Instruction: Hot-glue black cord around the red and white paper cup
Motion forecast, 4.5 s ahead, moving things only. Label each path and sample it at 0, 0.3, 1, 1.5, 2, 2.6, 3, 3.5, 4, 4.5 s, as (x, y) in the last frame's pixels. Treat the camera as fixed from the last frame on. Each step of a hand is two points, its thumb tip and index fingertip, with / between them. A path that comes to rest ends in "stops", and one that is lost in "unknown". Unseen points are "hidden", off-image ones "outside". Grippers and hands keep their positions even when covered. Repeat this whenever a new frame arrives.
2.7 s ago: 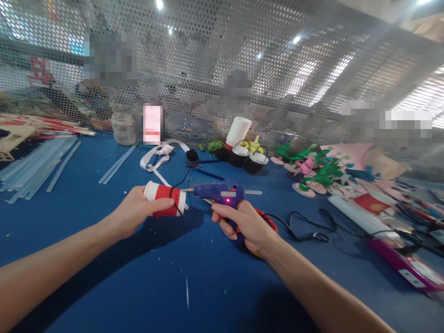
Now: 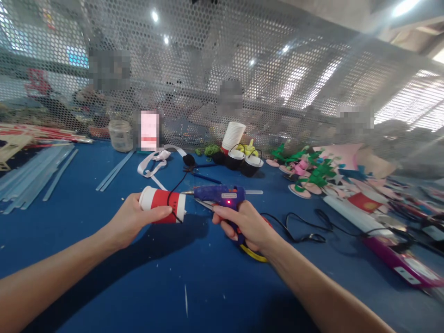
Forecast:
red and white paper cup: (163, 204) (162, 204) (161, 203) (162, 206) (167, 211) stops
blue hot glue gun: (223, 197) (224, 199) (235, 183) (231, 188) (244, 196) stops
black cord: (170, 199) (169, 198) (169, 197) (171, 199) (172, 196) (187, 198) (189, 198) (190, 200) stops
left hand: (174, 208)/(171, 204) (174, 207)/(171, 203) (173, 206)/(171, 202) (175, 209)/(173, 206) (178, 218)/(174, 215) (178, 209)/(178, 208) (178, 207)/(179, 207) (181, 213)/(177, 210) stops
right hand: (215, 206)/(217, 224) (213, 210)/(216, 228) (224, 193)/(228, 198) (232, 189)/(240, 198) (169, 196)/(162, 200) (182, 190)/(184, 195) (184, 188)/(190, 196) (185, 190)/(189, 197) stops

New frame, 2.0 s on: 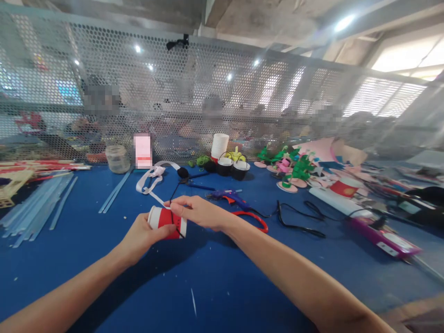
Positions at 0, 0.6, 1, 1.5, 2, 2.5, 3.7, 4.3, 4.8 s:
black cord: (171, 208) (184, 207) (186, 207) (187, 210) (188, 210) (188, 211) (186, 214) stops
left hand: (179, 226)/(175, 225) (178, 219)/(178, 218) (177, 217)/(178, 218) (180, 222)/(177, 221) (180, 222)/(174, 221) (180, 222)/(174, 221) (179, 218)/(179, 219) (176, 216)/(180, 217) (174, 215)/(176, 211)
right hand: (168, 208)/(162, 213) (179, 201)/(182, 206) (181, 199)/(186, 205) (181, 201)/(186, 207) (182, 201)/(188, 208) (182, 203)/(188, 209) (182, 204)/(188, 212) (181, 206)/(187, 216) (187, 204)/(192, 209)

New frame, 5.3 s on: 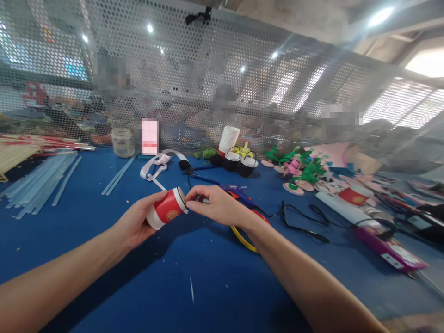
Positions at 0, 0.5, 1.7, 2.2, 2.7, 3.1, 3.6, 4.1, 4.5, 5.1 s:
blue hot glue gun: (238, 194) (238, 194) (238, 194) (233, 190) (235, 176) (219, 206) (217, 209) (217, 209) (217, 210) (220, 205)
black cord: (182, 197) (190, 194) (172, 204) (172, 201) stops
left hand: (169, 194)/(176, 193) (182, 213)/(183, 206) (181, 207)/(181, 210) (178, 203)/(180, 206) (177, 199)/(178, 203) (173, 196)/(176, 201) (173, 196)/(176, 200) (173, 197)/(176, 201) (174, 197)/(177, 201) (176, 200)/(178, 202)
right hand: (189, 203)/(186, 206) (190, 193)/(192, 199) (188, 190)/(176, 192) (241, 198)/(240, 199) (227, 190)/(228, 195) (212, 218)/(222, 225) (212, 219)/(216, 223) (215, 216)/(214, 223) (214, 217)/(214, 222) (216, 215)/(227, 227)

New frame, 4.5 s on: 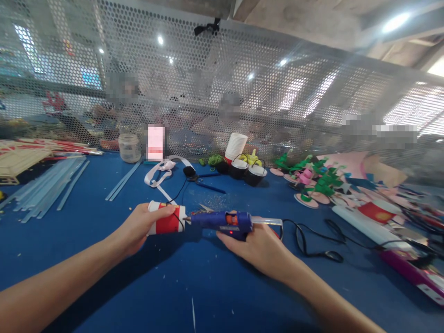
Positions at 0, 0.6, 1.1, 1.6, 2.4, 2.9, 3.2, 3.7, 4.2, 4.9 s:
blue hot glue gun: (224, 223) (227, 218) (231, 213) (231, 216) (228, 216) (229, 216) (229, 216) (230, 213) (232, 210) (233, 206)
left hand: (178, 206)/(181, 210) (180, 210)/(182, 212) (182, 213)/(182, 215) (180, 208)/(183, 210) (178, 204)/(184, 209) (177, 204)/(185, 209) (178, 204)/(186, 208) (178, 205)/(184, 207) (181, 207)/(180, 208) (181, 217)/(181, 219)
right hand: (221, 231)/(220, 236) (222, 229)/(235, 243) (223, 224)/(227, 233) (224, 229)/(229, 239) (219, 229)/(223, 244) (219, 231)/(225, 245) (219, 231)/(225, 245) (219, 226)/(225, 242) (222, 223)/(226, 240) (223, 215)/(226, 234)

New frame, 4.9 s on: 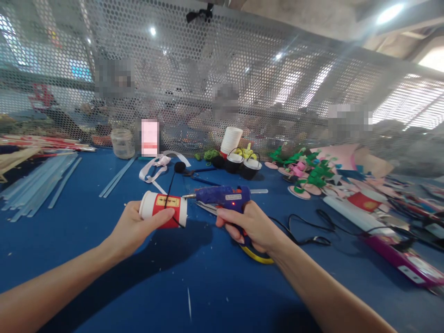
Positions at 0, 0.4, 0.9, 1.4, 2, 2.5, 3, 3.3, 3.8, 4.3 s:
red and white paper cup: (164, 210) (162, 210) (161, 211) (161, 213) (160, 210) (162, 213) (169, 217) (171, 221) (172, 221) (171, 217)
blue hot glue gun: (226, 198) (226, 199) (221, 207) (220, 208) (236, 188) (235, 185) (247, 200) stops
black cord: (166, 202) (166, 201) (169, 204) (168, 203) (168, 202) (169, 205) (172, 207) (169, 200) (176, 203) (178, 200)
left hand: (175, 211)/(175, 213) (174, 205)/(174, 205) (170, 196)/(175, 199) (168, 196)/(174, 199) (167, 195)/(172, 197) (172, 200)/(174, 203) (182, 219)/(180, 221) (184, 225)/(184, 232) (183, 225)/(182, 231) (183, 223)/(180, 225)
right hand: (217, 208)/(220, 226) (215, 211)/(218, 229) (211, 220)/(216, 235) (211, 221)/(217, 237) (226, 200)/(230, 207) (233, 189)/(238, 200) (175, 202)/(180, 218) (168, 210)/(170, 209) (172, 214)/(180, 212) (180, 206)/(182, 211)

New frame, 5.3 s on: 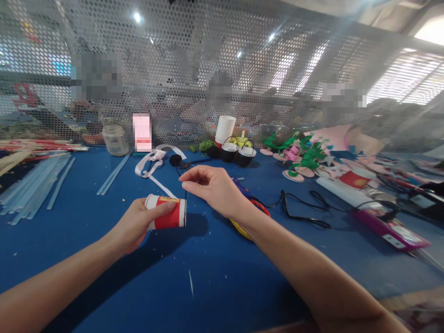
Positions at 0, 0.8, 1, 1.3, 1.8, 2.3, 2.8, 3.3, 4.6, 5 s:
red and white paper cup: (166, 212) (165, 208) (165, 207) (164, 207) (163, 206) (163, 206) (163, 207) (163, 207) (164, 208) (154, 197)
black cord: (186, 196) (186, 196) (186, 196) (187, 196) (186, 196) (186, 196) (186, 196) (186, 197) (186, 199) (173, 188)
left hand: (177, 202)/(177, 203) (175, 205)/(174, 206) (175, 207)/(173, 208) (174, 208)/(173, 207) (175, 208)/(174, 206) (174, 209)/(173, 206) (175, 208)/(174, 207) (174, 210)/(173, 210) (174, 215)/(173, 214) (164, 189)/(162, 190)
right hand: (184, 183)/(181, 182) (183, 185)/(181, 183) (184, 185)/(180, 183) (183, 186)/(179, 185) (183, 186)/(180, 184) (184, 187)/(180, 185) (184, 187)/(180, 186) (183, 188)/(179, 188) (183, 191)/(179, 190) (194, 181)/(185, 182)

